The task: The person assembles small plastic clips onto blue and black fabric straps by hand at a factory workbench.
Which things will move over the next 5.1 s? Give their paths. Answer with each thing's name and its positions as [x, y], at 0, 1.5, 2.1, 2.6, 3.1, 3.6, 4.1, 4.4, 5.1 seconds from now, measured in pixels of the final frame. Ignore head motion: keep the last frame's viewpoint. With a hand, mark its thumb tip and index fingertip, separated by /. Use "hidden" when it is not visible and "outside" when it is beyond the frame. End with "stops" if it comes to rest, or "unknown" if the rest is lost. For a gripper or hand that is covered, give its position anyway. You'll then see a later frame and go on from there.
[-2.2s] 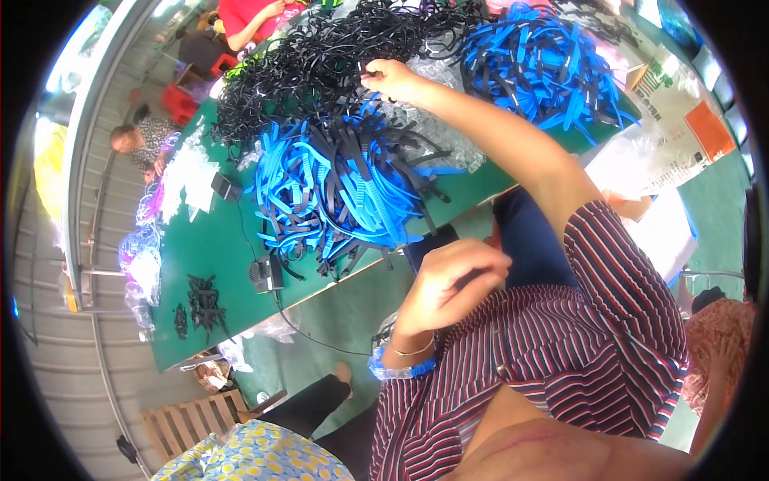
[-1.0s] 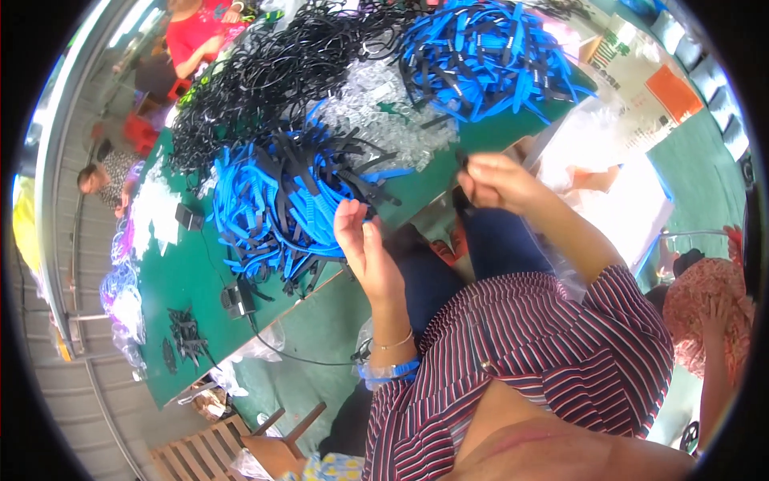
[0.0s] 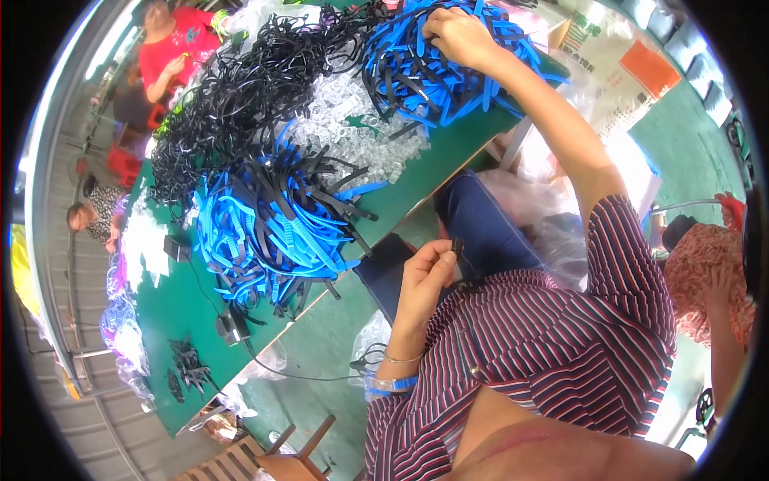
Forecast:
left hand: [449, 253]/[456, 247] [452, 256]/[459, 249] [456, 257]/[463, 250] [461, 256]/[468, 249] [459, 253]/[467, 249] [458, 253]/[466, 249] [456, 250]/[466, 245] [463, 248]/[472, 243] [449, 246]/[459, 239]
right hand: [439, 37]/[427, 28] [432, 60]/[415, 58] [433, 52]/[432, 43] [449, 101]/[439, 99] [403, 67]/[398, 59] outside outside/[415, 1] outside [434, 73]/[428, 66]

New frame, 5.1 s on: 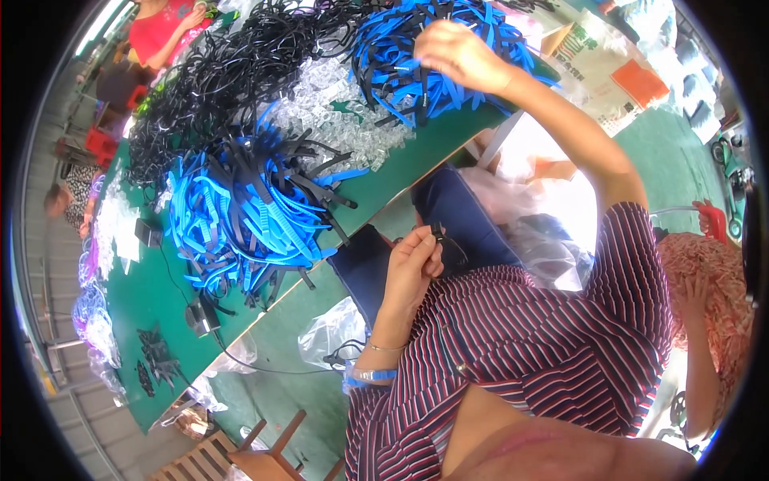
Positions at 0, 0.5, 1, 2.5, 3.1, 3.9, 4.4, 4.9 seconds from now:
black strap with end loops: [445, 240] [408, 211] [422, 216] [442, 230] [449, 224] [443, 220] [460, 215] [421, 217]
blue strap: hidden [434, 219] [436, 224] [450, 237] [451, 210] [424, 179] [446, 157] [434, 172]
left hand: [430, 236]/[441, 230] [400, 219]/[406, 204] [425, 231]/[420, 213] [441, 239]/[438, 225] [439, 241]/[443, 236] [432, 228]/[437, 224] [399, 196]/[393, 188] [371, 171]/[365, 170]
right hand: [428, 62]/[423, 55] [439, 227]/[429, 210] [448, 228]/[440, 227] [452, 220]/[446, 219] [461, 169]/[457, 168] [426, 187]/[431, 184] [450, 164]/[442, 174] [440, 176]/[433, 176]

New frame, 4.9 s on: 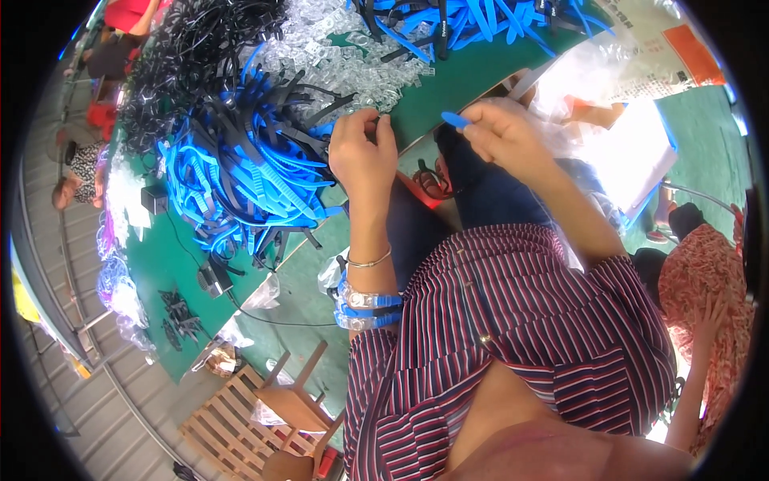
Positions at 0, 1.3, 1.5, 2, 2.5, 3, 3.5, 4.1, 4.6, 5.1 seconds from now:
black strap with end loops: [442, 176] [455, 167] [487, 195] [504, 211] [518, 222] hidden hidden hidden hidden hidden
blue strap: [459, 121] [470, 128] [476, 126] [501, 135] [514, 142] [517, 104] [482, 132] [477, 165] [487, 159] [473, 168]
clear plastic clip: hidden hidden hidden hidden hidden [471, 98] [475, 165] [446, 159] [461, 159] [464, 172]
left hand: [381, 116]/[374, 115] [431, 114]/[427, 121] [329, 67]/[331, 47] [301, 54]/[302, 46] [292, 37]/[287, 34] [467, 129]/[461, 110] [455, 155]/[468, 156] [424, 148]/[447, 155] [441, 150]/[453, 157] [458, 162]/[462, 159]
right hand: [467, 127]/[458, 126] [479, 138]/[491, 132] [488, 139]/[495, 133] [502, 146]/[507, 138] [523, 154]/[525, 145] [535, 126]/[534, 119] [502, 148]/[492, 134] [480, 172]/[472, 157] [478, 161]/[476, 145] [487, 151]/[480, 148]

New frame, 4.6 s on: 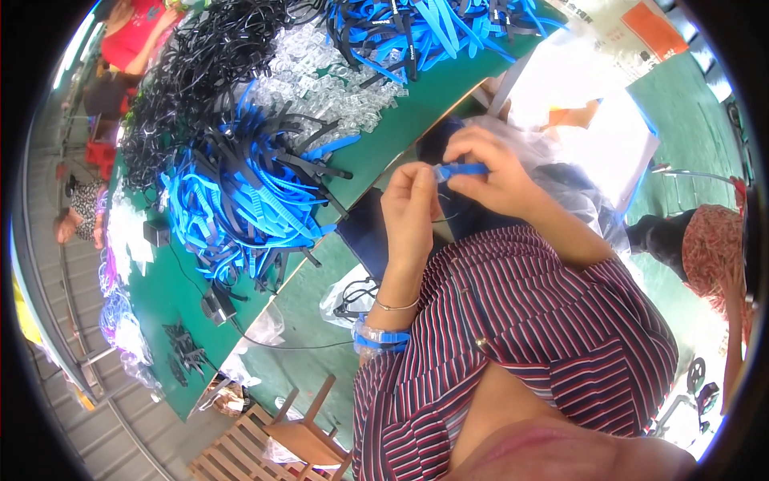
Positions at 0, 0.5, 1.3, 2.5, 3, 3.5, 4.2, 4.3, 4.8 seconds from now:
blue strap: [464, 170] [453, 180] [440, 185] [436, 185] [439, 187] [441, 191] [443, 205] [443, 207] [437, 232]
clear plastic clip: [440, 173] [444, 184] [435, 198] [436, 197] [439, 201] [436, 204] hidden hidden hidden
left hand: [421, 167]/[433, 172] [437, 176]/[442, 174] [426, 183]/[430, 187] [421, 184]/[429, 192] [423, 188]/[427, 193] [421, 194]/[426, 196] [443, 207]/[444, 212] [445, 208]/[443, 219] [428, 226]/[443, 227]
right hand: [456, 173]/[452, 158] [462, 162]/[456, 161] [447, 188]/[439, 176] [443, 186]/[436, 173] [447, 191]/[439, 178] [445, 199]/[438, 184] [446, 201]/[453, 204] [443, 203]/[453, 208] [435, 223]/[449, 239]

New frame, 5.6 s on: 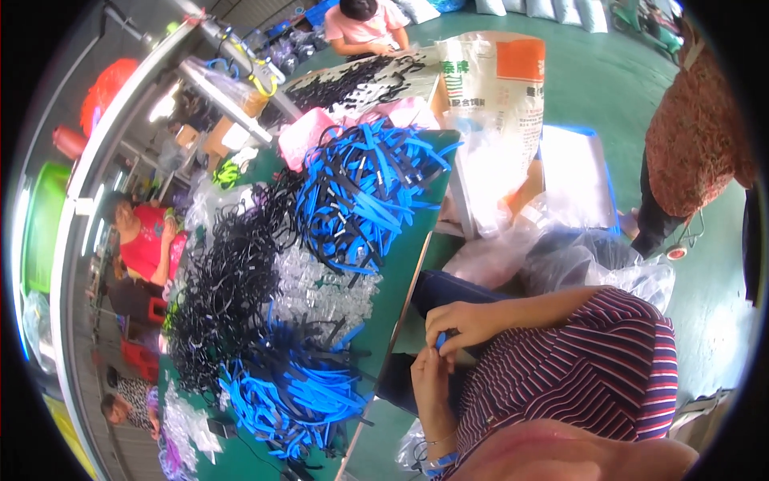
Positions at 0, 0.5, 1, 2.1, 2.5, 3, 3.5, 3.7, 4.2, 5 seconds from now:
black strap with end loops: hidden [448, 355] hidden [443, 338] [432, 342] [420, 365] [445, 348] [451, 343] [450, 343] [394, 334]
blue strap: [441, 340] [428, 338] [432, 346] hidden hidden [432, 388] [452, 372] [447, 371] [434, 367] [412, 359]
clear plastic clip: hidden [419, 355] [399, 364] [365, 369] [414, 329] [397, 368] [410, 363] [416, 357] [404, 363] [375, 361]
left hand: [430, 349]/[445, 347] [412, 361]/[421, 353] [399, 361]/[413, 342] [373, 370]/[382, 362] [418, 330]/[429, 327] [412, 370]/[414, 352] [430, 368]/[423, 346] [436, 363]/[431, 340] [414, 358]/[418, 354] [389, 348]/[386, 341]
right hand: [445, 353]/[435, 346] [434, 343]/[426, 332] [435, 359]/[423, 347] [454, 322]/[451, 316] [453, 382]/[452, 384] [345, 351]/[336, 351] [334, 386]/[333, 381] [337, 390]/[336, 383] [323, 392]/[317, 390] [430, 329]/[422, 329]

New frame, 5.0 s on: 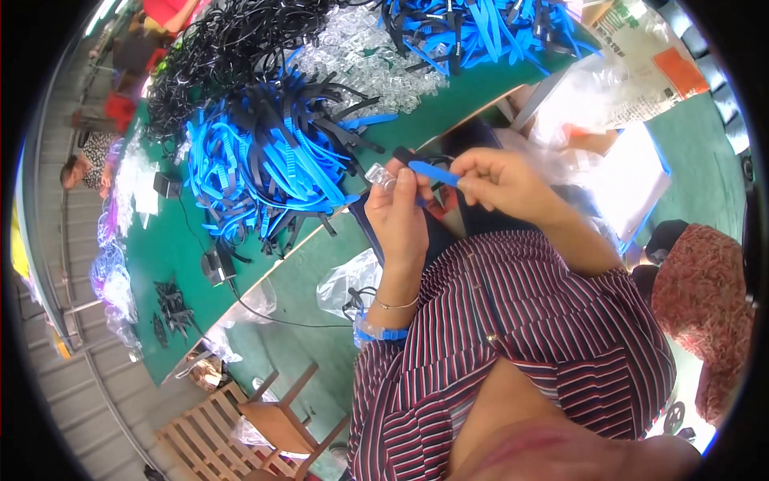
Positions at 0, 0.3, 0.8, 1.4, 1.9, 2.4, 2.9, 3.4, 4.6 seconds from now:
black strap with end loops: [421, 160] [437, 165] [434, 167] [441, 177] [447, 182] [485, 206] [483, 185] [476, 201] [497, 182]
clear plastic clip: [380, 177] [427, 184] [441, 194] [470, 202] [472, 203] [468, 201] [459, 189] [461, 186] hidden
blue strap: [437, 174] [466, 178] [475, 186] [497, 203] [490, 209] [482, 215] [486, 150] [456, 139] [489, 116]
left hand: [404, 172]/[406, 161] [449, 178]/[449, 163] [460, 189]/[458, 171] [473, 198]/[474, 173] [475, 203]/[473, 192] [481, 212]/[483, 211] [474, 200]/[476, 198] [473, 194]/[472, 193] [401, 112]/[389, 108]
right hand: [463, 183]/[453, 176] [479, 178]/[470, 177] [479, 182]/[473, 183] [489, 183]/[482, 188] [494, 173]/[489, 179] [502, 178]/[504, 174] [490, 145]/[476, 159] [467, 153]/[470, 158] [496, 125]/[489, 130]

